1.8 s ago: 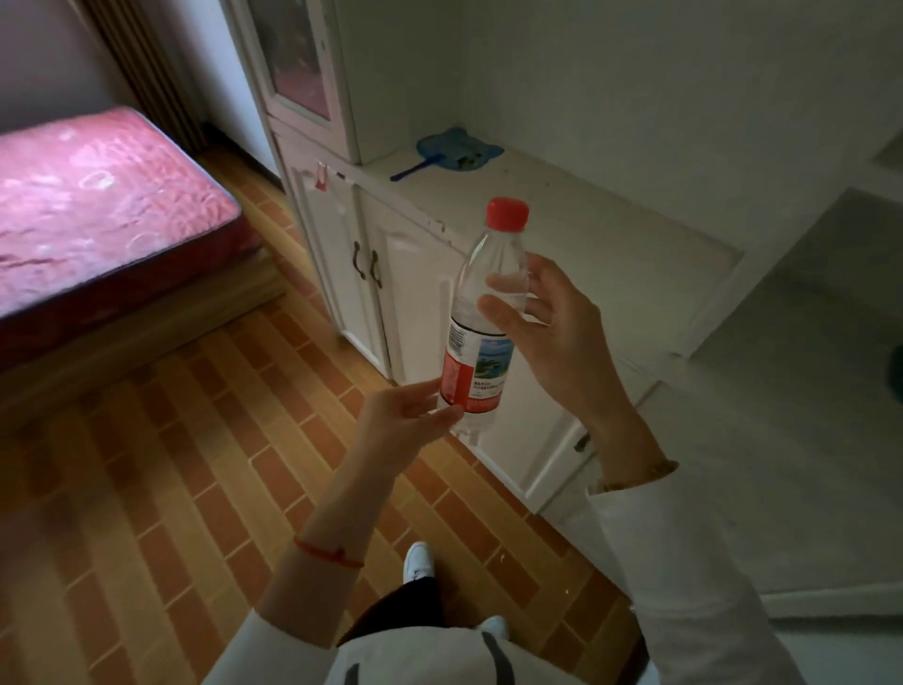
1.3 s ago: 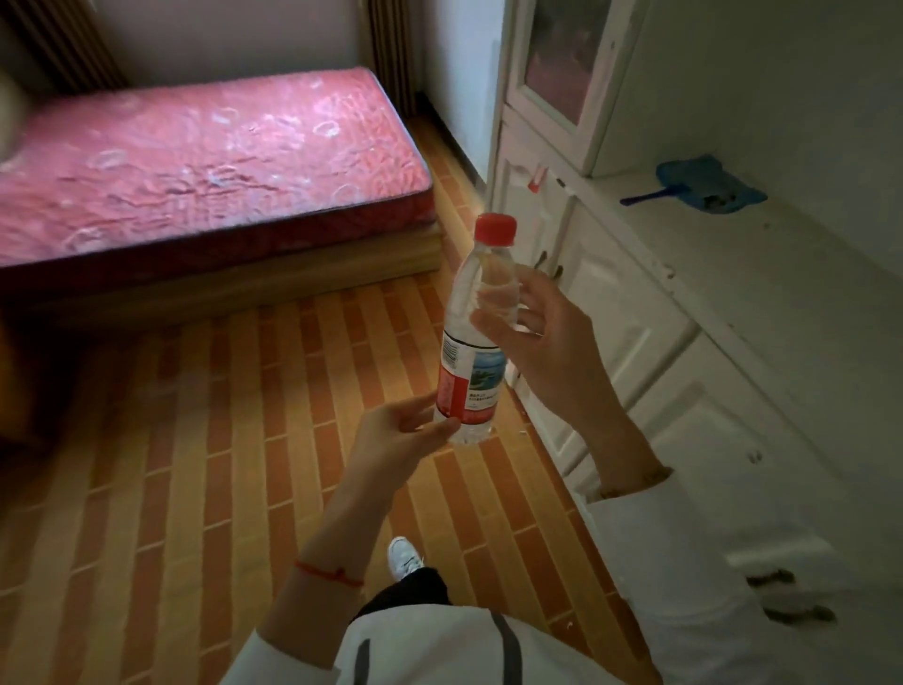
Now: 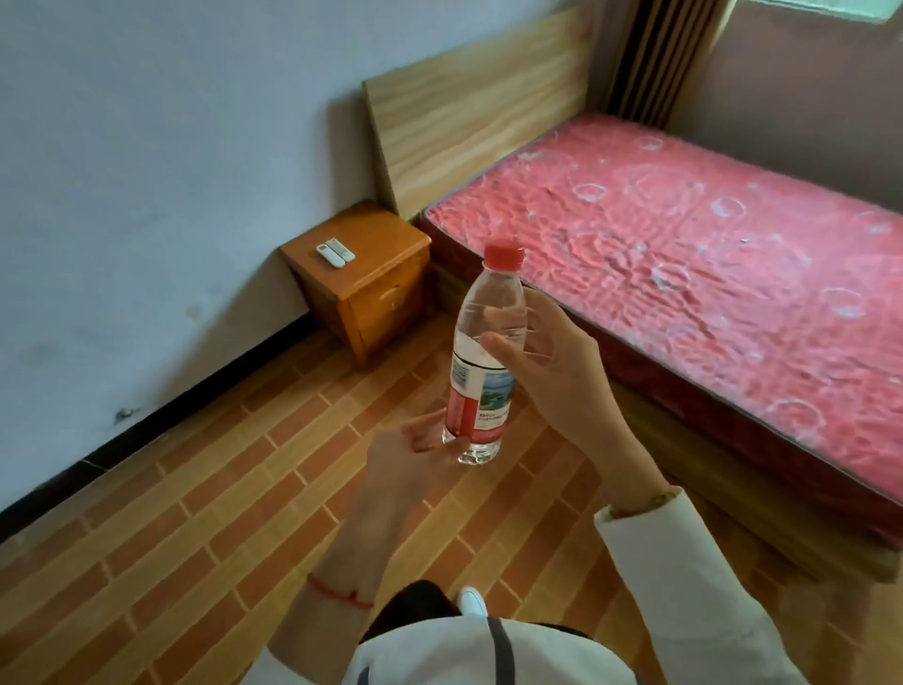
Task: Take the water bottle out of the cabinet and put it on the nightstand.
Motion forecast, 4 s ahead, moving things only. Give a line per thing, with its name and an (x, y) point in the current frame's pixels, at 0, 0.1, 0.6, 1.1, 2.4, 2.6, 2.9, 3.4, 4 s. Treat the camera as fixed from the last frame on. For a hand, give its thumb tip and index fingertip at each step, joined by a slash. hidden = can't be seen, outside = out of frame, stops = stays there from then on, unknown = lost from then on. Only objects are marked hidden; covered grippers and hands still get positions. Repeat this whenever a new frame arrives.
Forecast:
clear water bottle with red cap: (487, 353) (472, 319) (409, 194) (385, 115) (343, 147) (347, 175) (353, 199) (357, 211) (357, 212)
left hand: (476, 440)/(456, 404) (463, 397)/(444, 366) (412, 243)/(398, 235) (386, 145)/(376, 146) (352, 156)/(346, 162) (352, 181)/(351, 186) (355, 202)/(354, 204) (359, 211)/(353, 212) (332, 178)/(318, 173)
right hand: (485, 333)/(502, 288) (472, 292)/(485, 252) (401, 155)/(406, 136) (377, 75)/(380, 63) (336, 125)/(337, 117) (340, 157)/(339, 146) (348, 187)/(348, 175) (352, 200)/(350, 189) (356, 152)/(351, 142)

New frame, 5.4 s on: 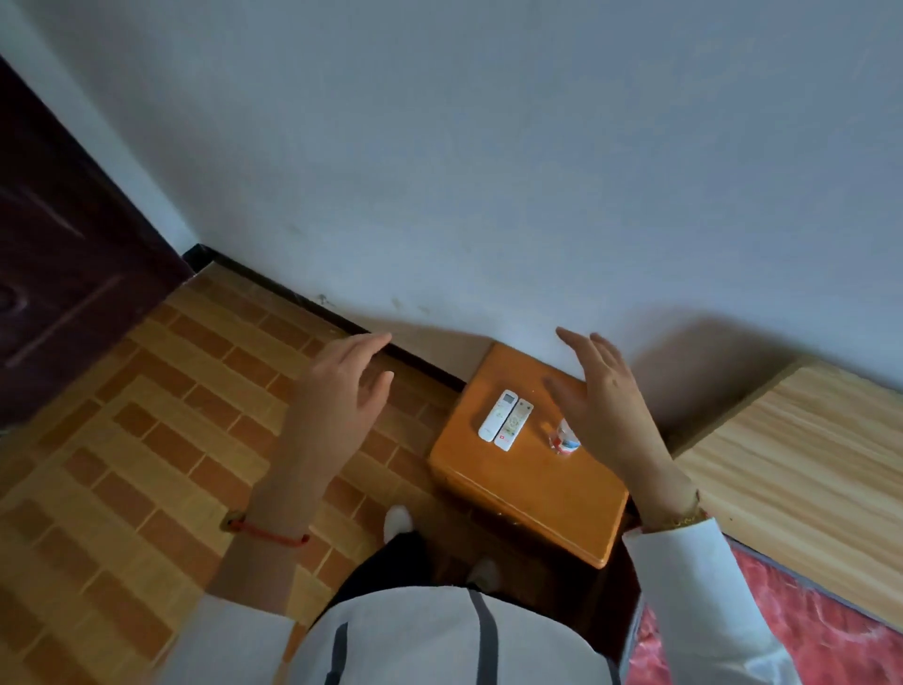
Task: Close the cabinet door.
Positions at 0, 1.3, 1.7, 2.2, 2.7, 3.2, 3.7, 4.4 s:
left hand: (389, 375)/(387, 335) outside outside outside outside unknown
right hand: (544, 372)/(561, 325) outside outside outside outside outside unknown

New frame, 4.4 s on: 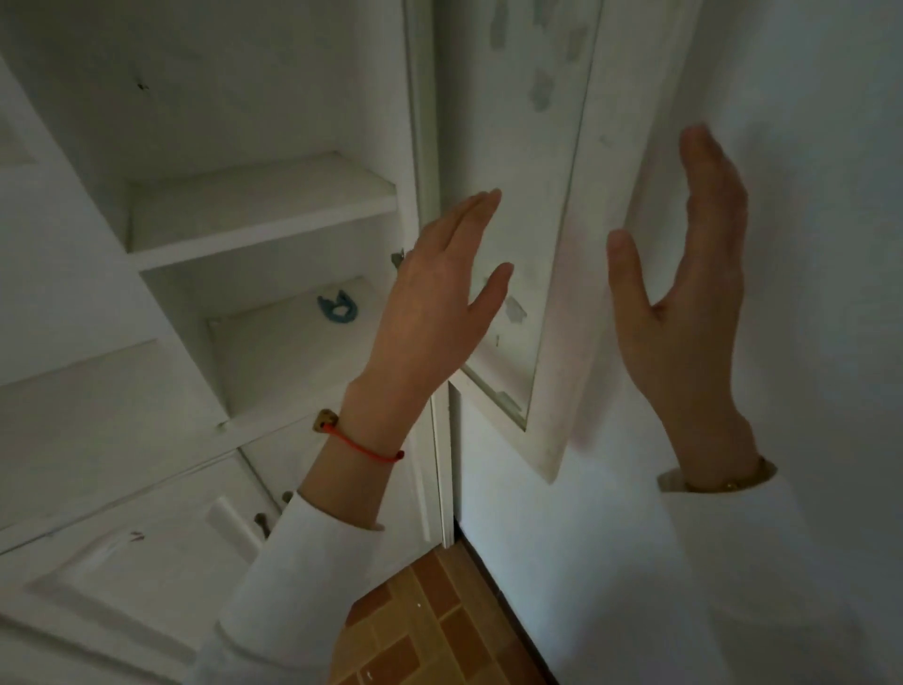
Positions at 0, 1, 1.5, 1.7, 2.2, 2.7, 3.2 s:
white-framed glass cabinet door with stickers: (536, 184) (490, 125) (336, 127) (282, 108) (211, 86) (212, 96) (215, 96)
left hand: (505, 261)/(489, 190) (545, 290)/(494, 199) (317, 301)/(269, 226) (224, 293)/(163, 230) (130, 272)/(59, 203) (114, 249)/(57, 192) (110, 243)/(60, 191)
right hand: (630, 229)/(695, 155) (561, 233)/(572, 155) (312, 266)/(303, 171) (217, 252)/(203, 160) (86, 212)/(65, 130) (84, 196)/(59, 121) (71, 185)/(59, 116)

